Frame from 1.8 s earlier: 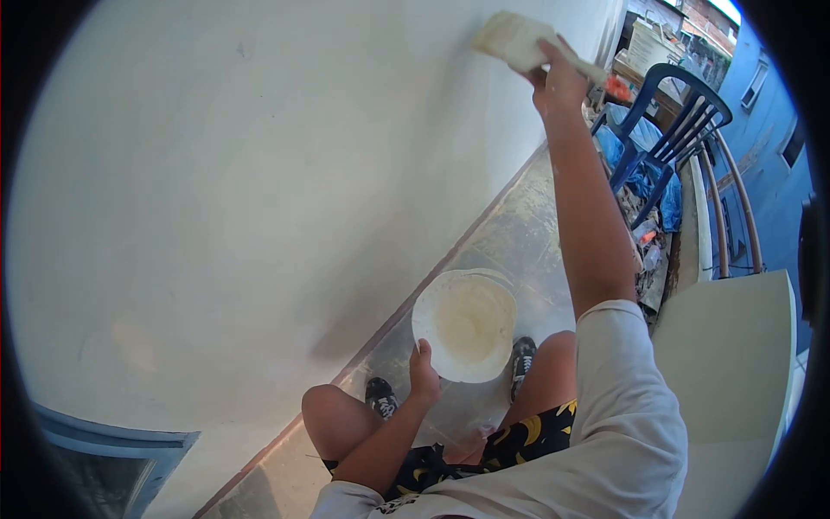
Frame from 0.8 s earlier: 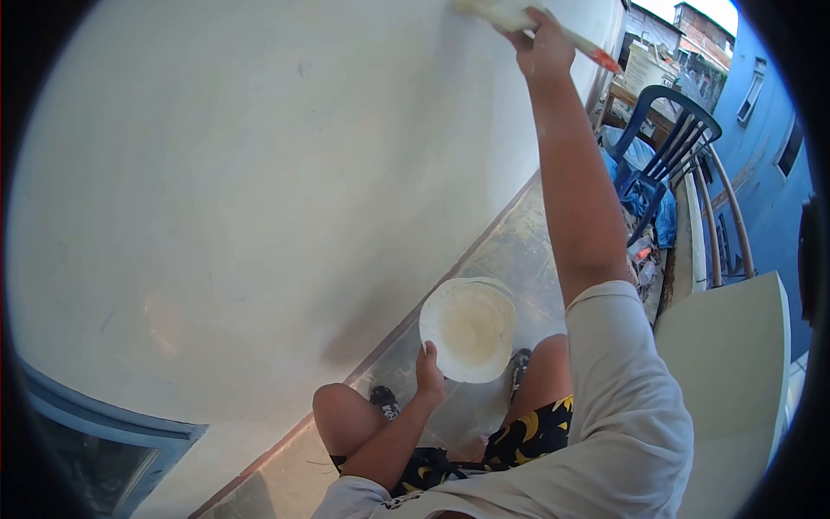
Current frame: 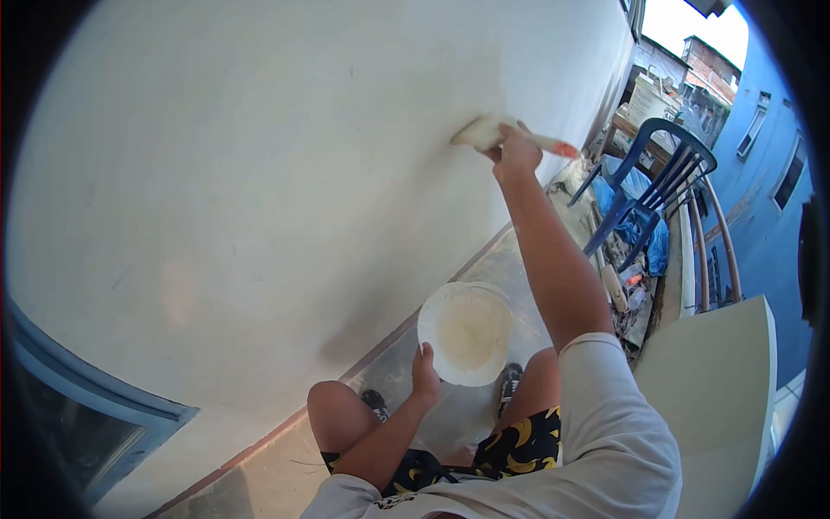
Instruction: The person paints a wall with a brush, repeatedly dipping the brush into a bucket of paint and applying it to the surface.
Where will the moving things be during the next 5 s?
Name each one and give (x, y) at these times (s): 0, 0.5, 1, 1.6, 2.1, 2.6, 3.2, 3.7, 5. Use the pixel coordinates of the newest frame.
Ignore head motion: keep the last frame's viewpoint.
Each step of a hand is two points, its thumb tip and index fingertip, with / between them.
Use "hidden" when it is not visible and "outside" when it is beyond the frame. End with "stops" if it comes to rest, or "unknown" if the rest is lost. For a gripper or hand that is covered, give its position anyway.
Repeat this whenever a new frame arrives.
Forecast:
white paint bucket: (466, 333) (463, 334) (460, 338) (449, 342) (438, 351) (436, 355) (432, 352) (432, 343) (438, 340)
wide paintbrush with orange-tipped handle: (503, 135) (493, 144) (494, 146) (502, 189) (458, 332) (448, 332) (456, 333) (478, 345) (517, 95)
left hand: (424, 342)/(432, 335) (423, 342)/(432, 335) (420, 344)/(429, 336) (405, 353)/(418, 343) (400, 373)/(413, 353) (400, 377)/(409, 354) (395, 373)/(403, 353) (392, 361)/(406, 351) (397, 355)/(410, 345)
right hand: (499, 116)/(513, 110) (488, 128)/(502, 120) (489, 135)/(507, 126) (504, 186)/(516, 172) (455, 332)/(448, 308) (445, 336)/(440, 314) (452, 340)/(446, 314) (479, 348)/(483, 322) (511, 92)/(528, 80)

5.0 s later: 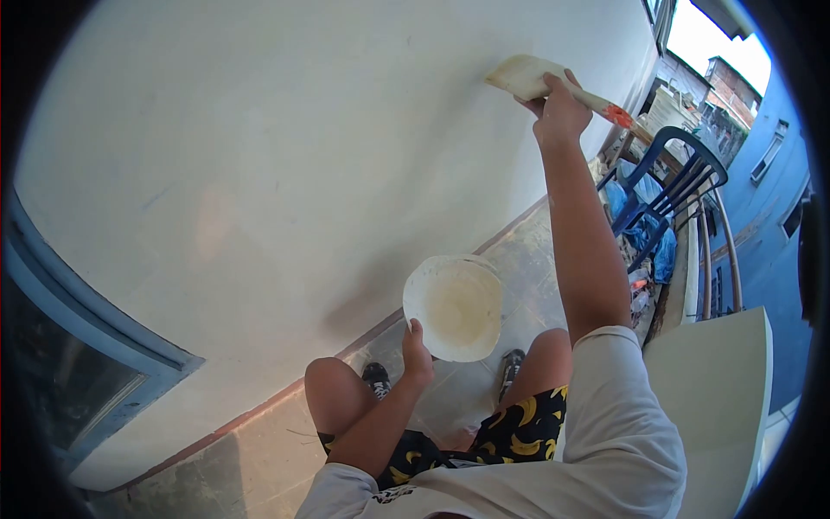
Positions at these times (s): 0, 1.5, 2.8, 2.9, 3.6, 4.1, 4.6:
white paint bucket: (453, 308) (449, 316) (454, 324) (451, 318) (460, 329) (457, 344) (476, 351)
wide paintbrush with orange-tipped handle: (545, 82) (476, 134) (528, 145) (513, 92) outside (554, 329) (559, 348)
left hand: (412, 318)/(424, 312) (407, 325)/(417, 316) (415, 331)/(425, 326) (413, 326)/(421, 321) (417, 334)/(426, 327) (408, 349)/(422, 342) (431, 360)/(438, 349)
right hand: (540, 78)/(555, 71) (471, 118)/(495, 107) (527, 136)/(539, 128) (514, 81)/(528, 78) outside (569, 325)/(559, 314) (562, 349)/(564, 335)

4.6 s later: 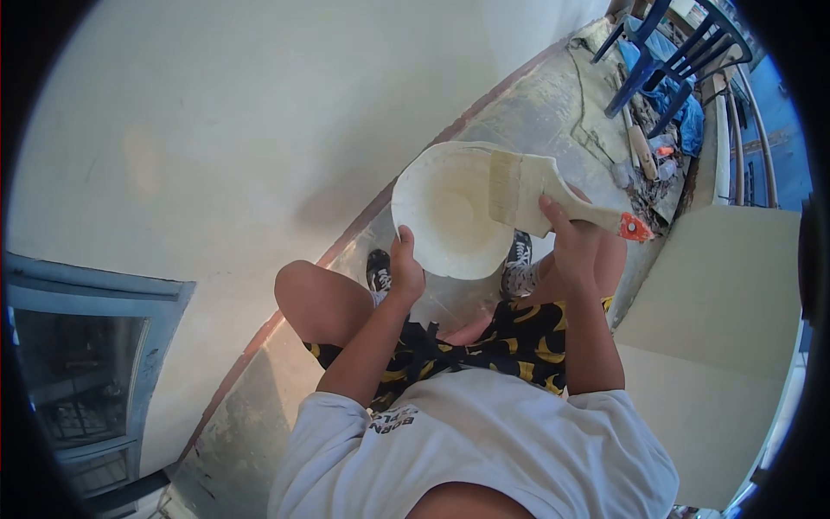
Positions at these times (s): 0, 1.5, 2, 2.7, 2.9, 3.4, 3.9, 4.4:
white paint bucket: (454, 210) (465, 217) (458, 212) (454, 218) (455, 219) (492, 161) (515, 133) (535, 159)
wide paintbrush with orange-tipped handle: (545, 197) (476, 189) (469, 183) (498, 203) (498, 223) (545, 143) (566, 107) (599, 149)
left hand: (398, 225)/(413, 213) (419, 246)/(427, 226) (410, 248)/(420, 225) (398, 251)/(411, 224) (398, 242)/(420, 223) (445, 167)/(460, 164) (472, 144)/(483, 140) (493, 167)/(501, 161)
right hand: (546, 198)/(552, 181) (471, 205)/(493, 210) (463, 200)/(486, 204) (491, 212)/(496, 183) (498, 237)/(502, 209) (538, 149)/(542, 130) (564, 117)/(566, 100) (600, 144)/(596, 136)

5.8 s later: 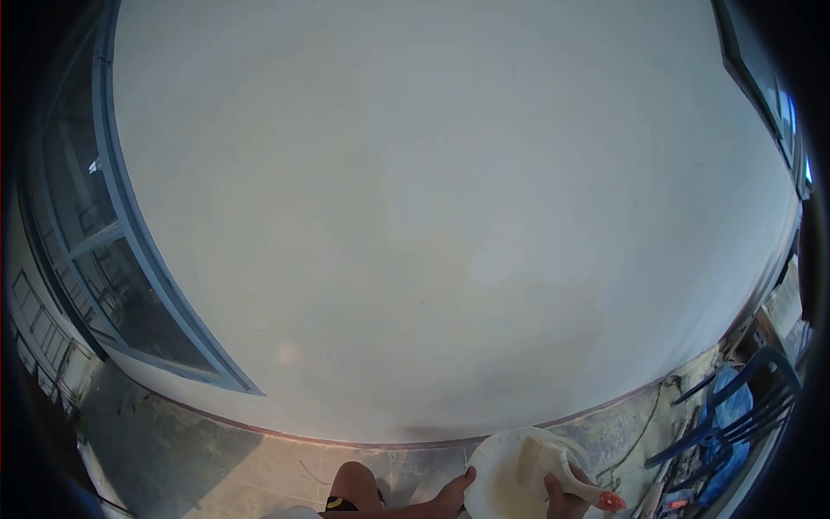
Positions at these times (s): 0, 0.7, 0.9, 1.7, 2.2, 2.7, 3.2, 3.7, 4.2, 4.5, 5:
white paint bucket: (514, 477) (426, 340) (434, 325) (325, 394) (191, 393) (187, 384) (200, 372) (205, 374) (210, 376) (212, 364) (241, 367)
wide paintbrush with orange-tipped handle: (555, 471) (639, 374) (615, 309) (548, 217) (378, 83) (377, 130) (411, 45) (384, 129) (460, 133) (457, 319) (515, 316)
left hand: (471, 461)/(488, 465) (313, 257)/(397, 320) (324, 249)/(401, 300) (242, 337)/(291, 372) (155, 346)/(182, 371) (148, 331)/(182, 362) (152, 327)/(188, 355) unknown
right hand: (545, 479)/(558, 464) (686, 344)/(678, 332) (667, 263)/(665, 281) (571, 184)/(616, 215) (361, 65)/(438, 75) (362, 117)/(432, 120) (399, 29)/(476, 39) (375, 127)/(444, 130) (452, 119)/(518, 128) (451, 301)/(492, 305) (518, 298)/(550, 301)

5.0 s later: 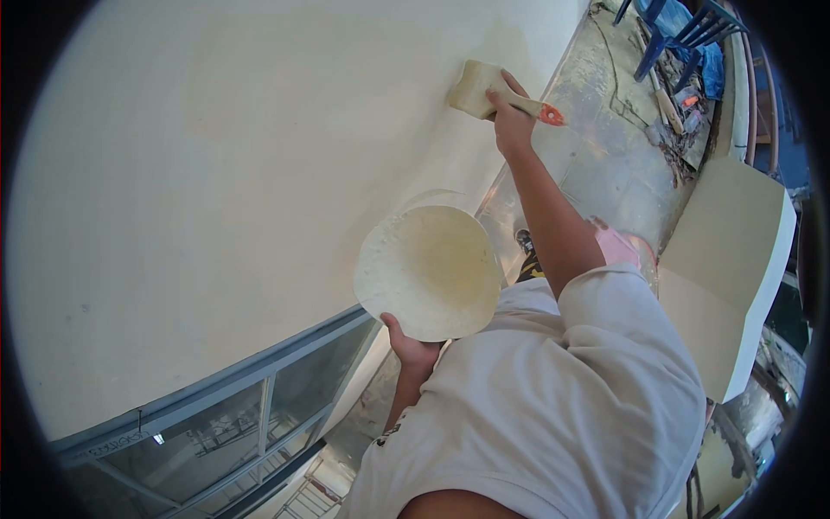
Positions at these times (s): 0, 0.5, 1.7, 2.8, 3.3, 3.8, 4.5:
white paint bucket: (428, 272) (433, 259) hidden (454, 257) (454, 273) (450, 282) (443, 274)
wide paintbrush with orange-tipped handle: (492, 92) (490, 72) (505, 50) (502, 267) (460, 271) (451, 269) (443, 253)
right hand: (486, 84)/(497, 66) (485, 71)/(492, 53) (497, 52)/(508, 33) (503, 269)/(496, 216) (461, 282)/(453, 251) (452, 282)/(447, 255) (444, 268)/(438, 236)

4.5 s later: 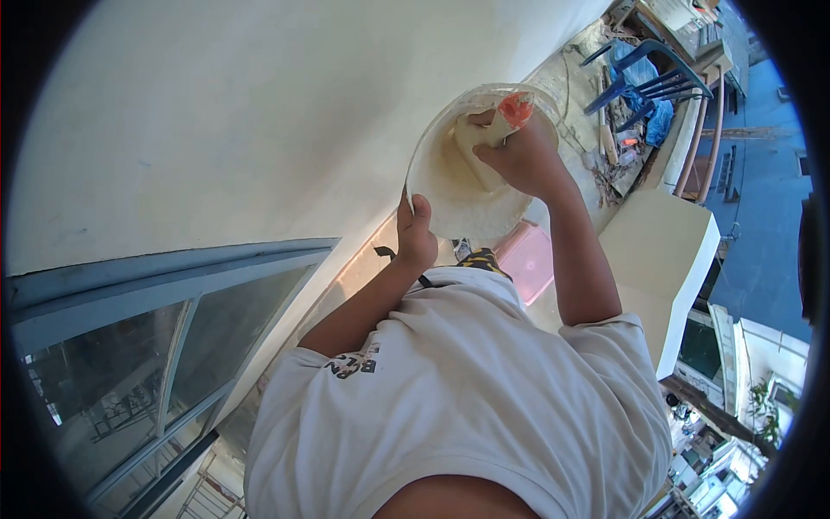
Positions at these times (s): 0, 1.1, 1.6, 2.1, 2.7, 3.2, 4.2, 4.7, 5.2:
white paint bucket: (472, 163) (466, 151) (475, 145) hidden hidden (450, 164) (437, 181) (443, 180) (445, 177)
wide paintbrush with orange-tipped handle: (485, 138) (543, 161) (543, 152) (557, 139) outside outside (531, 3) (529, 32) (525, 22)
left hand: (414, 195)/(427, 170) (407, 155)/(431, 152) (418, 147)/(439, 144) unknown
right hand: (485, 150)/(483, 123) (538, 178)/(543, 155) (546, 170)/(552, 149) (567, 150)/(571, 128) (578, 5)/outside outside outside (534, 26)/(540, 22) (534, 25)/(538, 19)

